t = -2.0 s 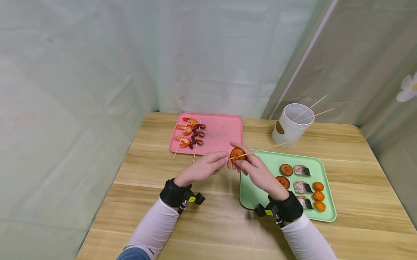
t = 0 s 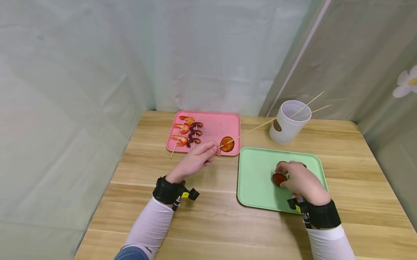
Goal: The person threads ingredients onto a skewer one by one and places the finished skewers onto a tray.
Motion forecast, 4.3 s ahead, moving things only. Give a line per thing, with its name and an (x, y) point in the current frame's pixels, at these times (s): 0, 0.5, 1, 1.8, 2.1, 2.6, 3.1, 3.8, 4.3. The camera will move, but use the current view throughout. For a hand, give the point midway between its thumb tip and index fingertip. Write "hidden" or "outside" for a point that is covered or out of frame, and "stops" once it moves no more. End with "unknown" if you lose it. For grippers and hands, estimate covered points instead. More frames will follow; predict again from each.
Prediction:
bamboo skewer: (245, 134) (243, 133) (243, 133) (243, 133) (243, 133) (242, 133) (245, 136) (248, 145) (248, 145)
brown mushroom: (280, 179) (279, 177) (279, 179) (278, 179) (276, 172) (276, 140) (283, 137) stops
right hand: (273, 179) (272, 181) (271, 183) (270, 181) (267, 170) (270, 137) (274, 132) stops

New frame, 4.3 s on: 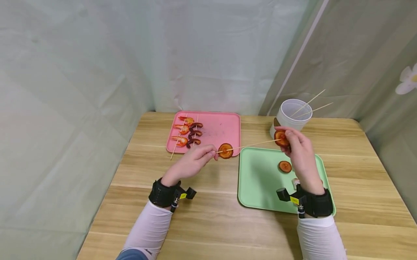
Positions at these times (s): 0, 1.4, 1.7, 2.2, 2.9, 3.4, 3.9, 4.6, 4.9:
brown mushroom: (282, 139) (273, 134) (259, 143) (250, 148) (247, 152) stops
right hand: (275, 130) (266, 130) (253, 141) (243, 148) (240, 151) (239, 152) (239, 153) (266, 145) (275, 152)

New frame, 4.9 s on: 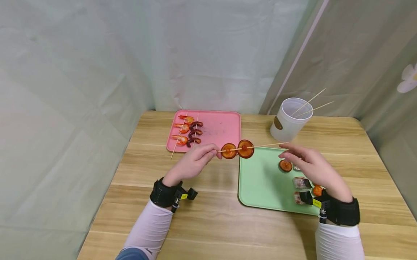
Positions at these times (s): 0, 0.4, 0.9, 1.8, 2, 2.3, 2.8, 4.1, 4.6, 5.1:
brown mushroom: (285, 165) (285, 165) (286, 164) (285, 164) (283, 159) (284, 149) (287, 144) (280, 145) (279, 144) (275, 148)
right hand: (275, 151) (278, 158) (274, 163) (272, 166) (269, 159) (272, 146) (278, 139) (276, 140) (270, 141) (267, 147)

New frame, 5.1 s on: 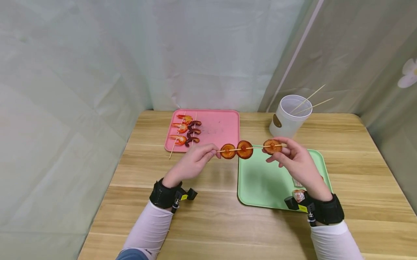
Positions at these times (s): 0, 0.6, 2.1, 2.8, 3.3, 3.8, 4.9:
bamboo skewer: (250, 148) (251, 150) (248, 148) (211, 128) (206, 135) (205, 138) (205, 139)
brown mushroom: (228, 151) (229, 152) (228, 151) (207, 136) (205, 140) stops
brown mushroom: (244, 149) (245, 152) (245, 149) (212, 126) (206, 132) stops
brown mushroom: (272, 147) (271, 150) (267, 147) (219, 113) (210, 122) stops
left hand: (211, 155) (212, 156) (211, 154) (198, 144) (197, 147) (199, 149) (198, 150)
right hand: (265, 146) (263, 151) (262, 143) (272, 134) (269, 136) stops

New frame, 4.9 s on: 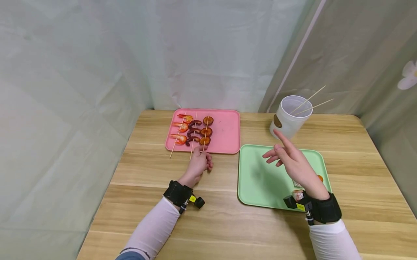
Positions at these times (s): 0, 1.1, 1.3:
right hand: (267, 137) (274, 143) (285, 137)

